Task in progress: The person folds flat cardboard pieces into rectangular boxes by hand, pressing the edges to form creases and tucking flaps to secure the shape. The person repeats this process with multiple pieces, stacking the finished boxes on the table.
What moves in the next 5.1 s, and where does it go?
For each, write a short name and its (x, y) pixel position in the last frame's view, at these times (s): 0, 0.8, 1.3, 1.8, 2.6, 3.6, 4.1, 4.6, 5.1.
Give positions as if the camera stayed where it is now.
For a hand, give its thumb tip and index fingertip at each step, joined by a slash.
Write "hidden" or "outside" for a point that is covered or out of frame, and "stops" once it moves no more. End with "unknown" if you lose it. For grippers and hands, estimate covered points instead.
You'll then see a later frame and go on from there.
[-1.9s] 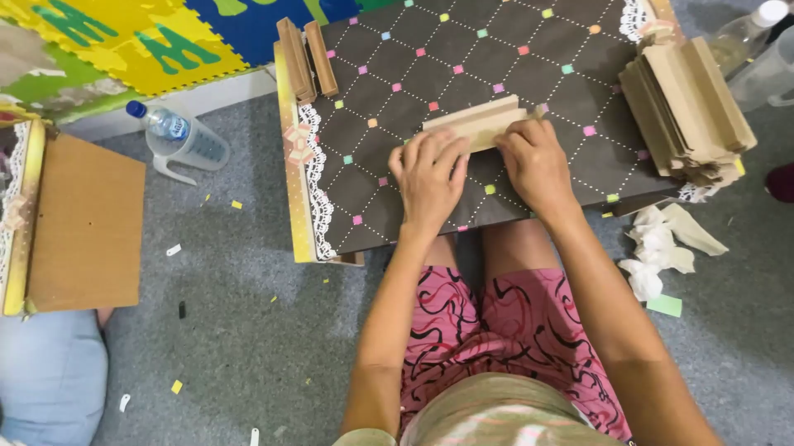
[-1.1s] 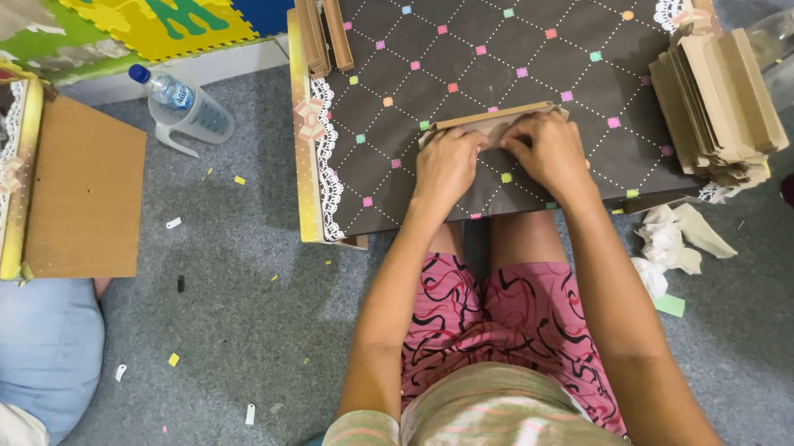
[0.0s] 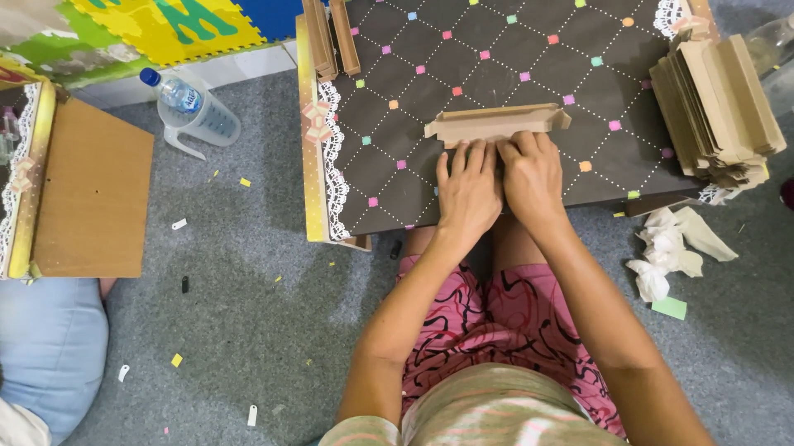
left hand: (491, 175)/(491, 144) (487, 167)/(490, 146) (477, 151)/(484, 140) (480, 148)/(480, 141) (485, 153)/(485, 147) (464, 150)/(459, 140) (461, 150)/(462, 130) (481, 163)/(485, 140) (481, 161)/(484, 139)
right hand: (501, 152)/(501, 149) (511, 145)/(505, 145) (509, 149)/(510, 139) (510, 143)/(514, 137) (494, 155)/(500, 151) (512, 143)/(526, 114) (514, 143)/(517, 136) (499, 155)/(494, 138) (503, 147)/(498, 137)

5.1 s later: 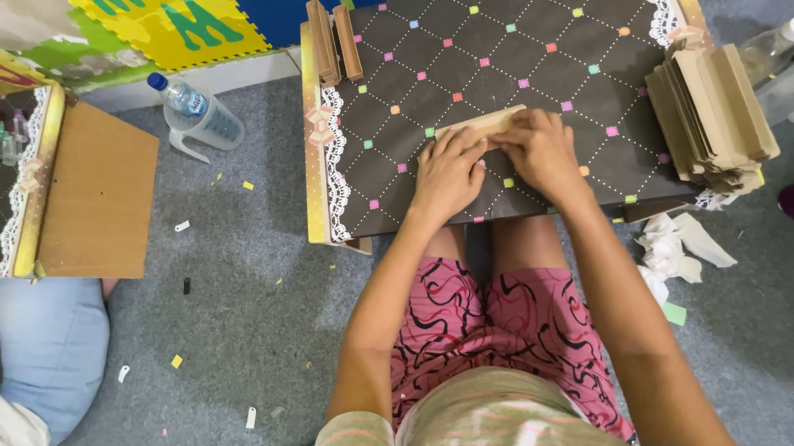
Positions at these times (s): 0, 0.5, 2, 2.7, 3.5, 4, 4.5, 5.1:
brown cardboard box blank: (483, 128) (490, 132) (490, 130) (485, 130) (488, 129) (496, 128) (493, 113) (487, 114)
left hand: (481, 165)/(484, 143) (466, 162)/(482, 150) (462, 143)/(466, 119) (486, 169)/(480, 141) (456, 150)/(431, 119) (460, 142)/(443, 134) (456, 123)/(442, 114) (461, 130)/(461, 113)
right hand: (503, 152)/(498, 142) (522, 149)/(527, 117) (522, 136)/(526, 117) (508, 158)/(511, 142) (521, 144)/(541, 118) (529, 143)/(544, 135) (524, 117)/(540, 105) (518, 121)/(535, 95)

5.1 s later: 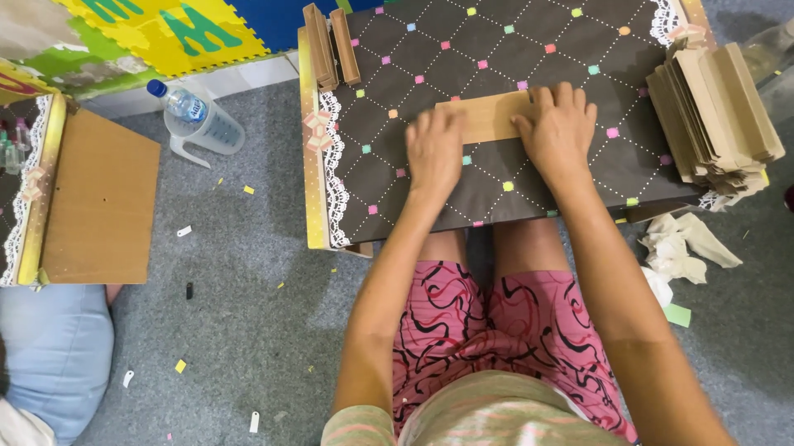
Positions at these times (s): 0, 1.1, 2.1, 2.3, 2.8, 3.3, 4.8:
left hand: (460, 134)/(460, 117) (497, 161)/(491, 128) (455, 126)/(442, 100) (442, 118)/(445, 106) (445, 151)/(446, 143) (458, 148)/(452, 148) (466, 147)/(465, 138)
right hand: (518, 124)/(535, 98) (496, 141)/(498, 116) (505, 119)/(519, 94) (519, 97)/(530, 78) (491, 143)/(496, 137) (495, 145)/(497, 143) (495, 134)/(493, 139)

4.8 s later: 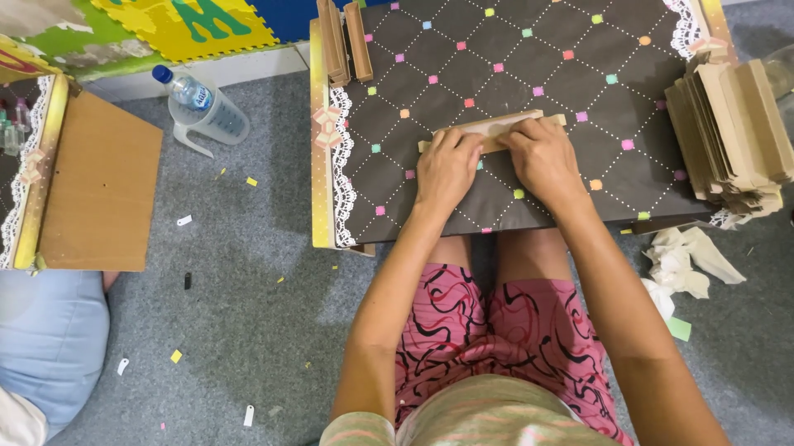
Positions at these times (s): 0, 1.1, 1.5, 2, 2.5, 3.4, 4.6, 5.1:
brown cardboard box blank: (491, 131) (491, 130) (492, 130) (492, 131) (491, 129) (489, 130) (490, 155) (491, 156)
left hand: (478, 151)/(478, 142) (486, 160)/(478, 135) (484, 165)/(479, 134) (478, 161)/(479, 137) (475, 141)/(473, 139) (469, 135)/(475, 122) (479, 136)/(484, 128) (488, 138)/(487, 106)
right hand: (508, 139)/(506, 144) (493, 159)/(490, 133) (491, 155)/(497, 126) (501, 144)/(510, 138) (507, 131)/(511, 130) (516, 117)/(509, 125) (495, 127)/(499, 102) (496, 129)/(498, 105)

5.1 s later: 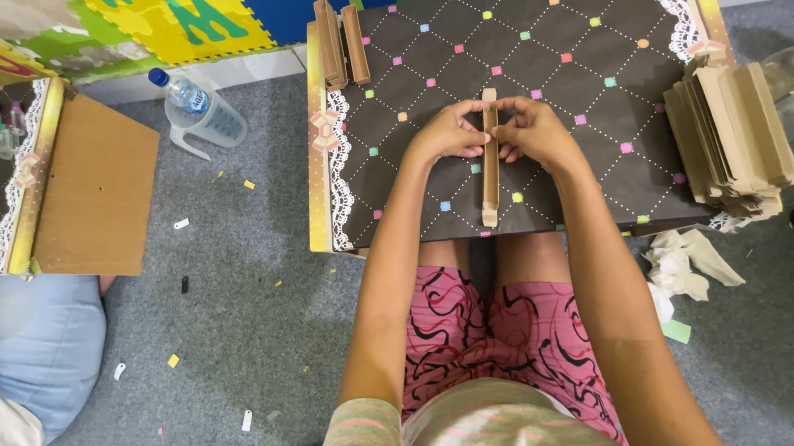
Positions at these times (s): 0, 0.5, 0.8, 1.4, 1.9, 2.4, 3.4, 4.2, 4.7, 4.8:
brown cardboard box blank: (490, 159) (492, 164) (493, 164) (492, 164) (492, 164) (495, 165) (517, 154) (487, 144) stops
left hand: (487, 141)/(486, 108) (486, 144)/(487, 112) (484, 143)/(473, 103) (485, 144)/(487, 110) (486, 144)/(490, 111) (487, 146)/(490, 111) (472, 152)/(468, 117) (497, 193)/(479, 151) (476, 136)/(475, 104) (477, 135)/(476, 103)
right hand: (495, 132)/(497, 107) (497, 121)/(498, 102) (497, 120)/(496, 104) (503, 104)/(496, 113) (493, 116)/(493, 116) (500, 117)/(494, 111) (483, 147)/(481, 117) (490, 127)/(495, 106) stops

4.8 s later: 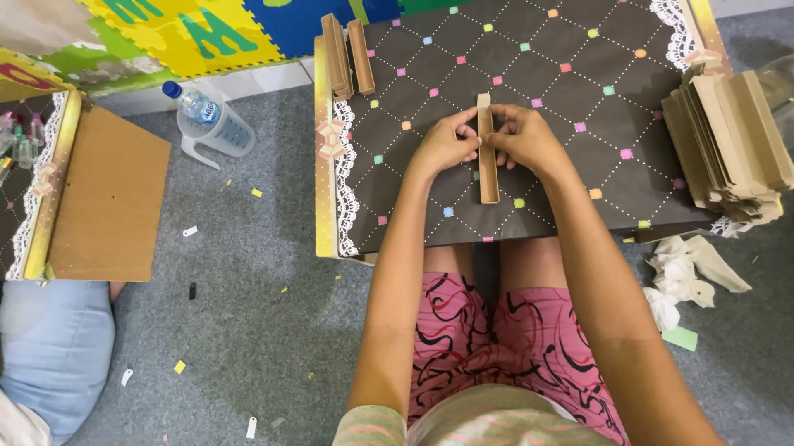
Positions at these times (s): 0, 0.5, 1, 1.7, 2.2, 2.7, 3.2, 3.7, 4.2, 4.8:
brown cardboard box blank: (488, 155) (488, 163) (490, 163) (491, 165) (494, 168) (499, 167) (486, 137) (479, 141) (487, 141) (492, 144)
left hand: (477, 143)/(476, 112) (476, 153)/(482, 122) (478, 151)/(481, 119) (482, 152)/(485, 118) (487, 150)/(487, 119) (486, 153)/(485, 120) (470, 151)/(474, 123) (456, 151)/(459, 147) (476, 150)/(481, 146) (475, 151)/(480, 147)
right hand: (488, 139)/(492, 112) (491, 127)/(495, 107) (497, 123)/(492, 117) (494, 123)/(492, 121) (494, 122)/(493, 122) (496, 123)/(491, 120) (481, 147)/(488, 124) (497, 152)/(498, 146) (494, 153)/(498, 146) (496, 159)/(504, 152)

